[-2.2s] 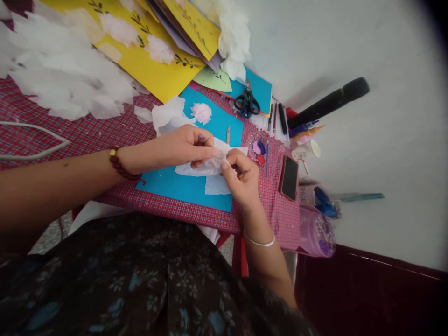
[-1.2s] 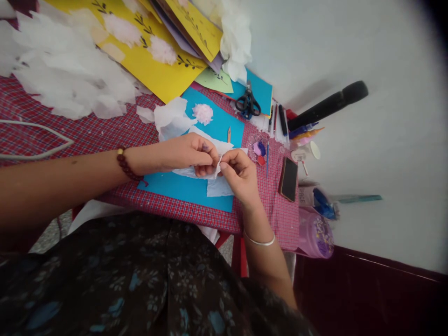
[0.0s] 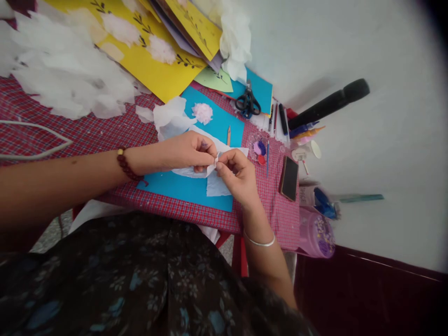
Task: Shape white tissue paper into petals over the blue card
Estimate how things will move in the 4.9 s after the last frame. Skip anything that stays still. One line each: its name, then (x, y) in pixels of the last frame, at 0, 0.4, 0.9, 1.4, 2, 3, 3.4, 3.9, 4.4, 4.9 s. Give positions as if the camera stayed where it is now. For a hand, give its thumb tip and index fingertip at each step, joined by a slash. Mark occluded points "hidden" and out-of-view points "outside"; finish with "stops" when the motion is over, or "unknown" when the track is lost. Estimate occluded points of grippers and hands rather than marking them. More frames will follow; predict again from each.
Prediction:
white tissue paper sheet: (210, 166) (210, 166) (210, 167) (210, 168) (210, 169) (210, 166) (205, 155) (204, 159) (205, 150) (213, 144)
pointed wooden stick: (229, 136) (229, 136) (229, 136) (229, 136) (229, 136) (229, 136) (228, 132) (219, 128) (282, 116) (286, 160)
left hand: (213, 165)/(211, 165) (214, 164)/(210, 166) (211, 167)/(210, 168) (211, 166)/(209, 168) (212, 167)/(210, 169) (211, 166)/(211, 167) (206, 151)/(207, 150) (217, 146)/(205, 152) (213, 193)/(215, 187) (220, 168)/(216, 169)
right hand: (214, 163)/(219, 166) (217, 164)/(218, 167) (216, 167)/(219, 170) (216, 167)/(218, 170) (216, 167)/(220, 169) (222, 162)/(224, 163) (228, 139)/(229, 143) (223, 135)/(218, 126) (279, 116)/(283, 118) (283, 156)/(287, 142)

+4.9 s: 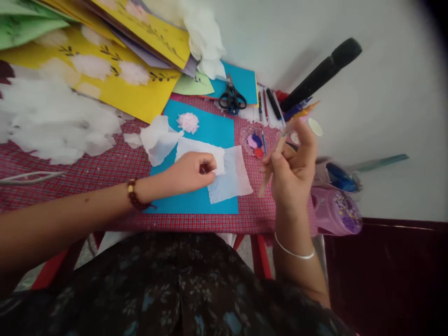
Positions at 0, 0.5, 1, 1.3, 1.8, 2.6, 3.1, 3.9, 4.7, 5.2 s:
white tissue paper sheet: (203, 154) (205, 155) (199, 156) (202, 161) (205, 169) (204, 169) (205, 172) (203, 158) (200, 163) (201, 168)
pointed wooden stick: (275, 157) (235, 147) (225, 155) (226, 163) (232, 160) (226, 159) (226, 164) (235, 158) (226, 159) (224, 167)
left hand: (215, 175)/(212, 177) (210, 150)/(204, 158) (201, 159)/(199, 163) (205, 158)/(203, 162) (206, 163)/(203, 166) (205, 162)/(199, 170) (203, 166)/(201, 172) unknown
right hand: (273, 152)/(274, 136) (213, 150)/(224, 142) (209, 156)/(215, 155) (211, 161)/(214, 158) (213, 156)/(218, 154) (211, 161)/(216, 158) (210, 163)/(217, 161) (216, 158)/(224, 155) (211, 163)/(215, 157) (212, 165)/(215, 161)

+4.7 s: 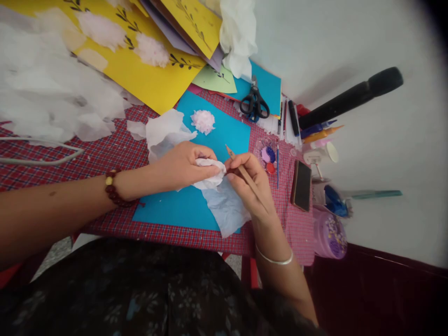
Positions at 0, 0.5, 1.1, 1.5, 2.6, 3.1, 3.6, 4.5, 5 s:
white tissue paper sheet: (212, 173) (212, 178) (212, 177) (211, 177) (206, 182) stops
pointed wooden stick: (247, 178) (241, 185) (244, 183) (245, 181) (276, 158) (274, 160) stops
right hand: (225, 176)/(232, 170) (224, 177)/(229, 174) (226, 174)/(231, 172) (222, 178)/(230, 172) (259, 157)/(240, 161) (249, 160)/(237, 166) (250, 160)/(237, 167) (248, 161)/(237, 166) (246, 162)/(235, 168)

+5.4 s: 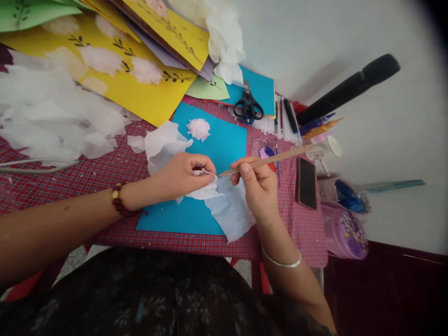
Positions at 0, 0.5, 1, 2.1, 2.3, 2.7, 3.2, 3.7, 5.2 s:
pointed wooden stick: (265, 161) (262, 162) (270, 163) (265, 163) (268, 168) (268, 169) (273, 181) (269, 177) (232, 160)
right hand: (241, 164)/(231, 170) (237, 165)/(229, 171) (245, 164)/(235, 168) (238, 166)/(229, 171) (237, 169)/(227, 172) (236, 171)/(226, 173) (234, 177)/(225, 176) (233, 174)/(224, 175) (216, 183)/(219, 182)

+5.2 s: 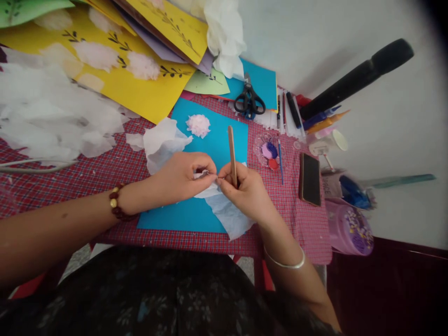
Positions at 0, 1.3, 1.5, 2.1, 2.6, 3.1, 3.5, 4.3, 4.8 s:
white tissue paper sheet: (209, 188) (209, 186) (208, 181) (207, 146) (216, 149) (223, 161) (232, 159) (209, 182) (214, 190)
pointed wooden stick: (232, 157) (236, 155) (243, 151) (251, 151) (262, 142) (265, 139) (266, 136) (222, 161) (236, 147)
left hand: (213, 175)/(211, 181) (211, 175)/(216, 171) (203, 174)/(209, 169) (220, 185)/(219, 178) (207, 170)/(198, 178) (219, 186)/(212, 192) (211, 181)/(197, 188) (212, 165)/(212, 167) (210, 169)/(199, 182)
right hand: (217, 181)/(219, 179) (222, 182)/(223, 182) (224, 178)/(228, 179) (224, 175)/(229, 178) (237, 170)/(241, 172) (241, 159)/(236, 164) (247, 156)/(253, 158) (215, 186)/(226, 184) (228, 176)/(233, 175)

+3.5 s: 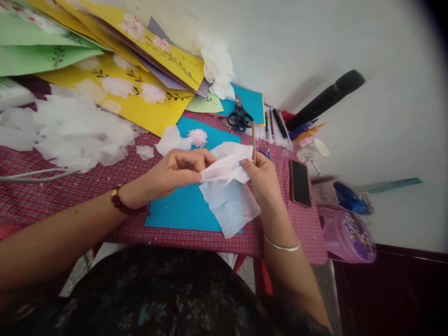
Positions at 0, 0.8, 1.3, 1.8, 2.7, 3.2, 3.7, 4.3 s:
white tissue paper sheet: (226, 163) (207, 183) (212, 190) (215, 189) (226, 161) (227, 148) (209, 146) (197, 156)
pointed wooden stick: (254, 145) (217, 164) (229, 154) (226, 155) (277, 140) (285, 141) (252, 150) (213, 161)
left hand: (208, 178)/(197, 184) (209, 168)/(210, 171) (208, 172)/(198, 183) (215, 179)/(202, 189) (204, 152)/(195, 156) (193, 137)/(185, 140) (177, 120)/(168, 131) (189, 132)/(182, 139)
right hand: (240, 161)/(245, 163) (212, 184)/(222, 184) (223, 177)/(228, 178) (223, 174)/(225, 171) (256, 153)/(258, 151) (262, 151)/(263, 147) unknown

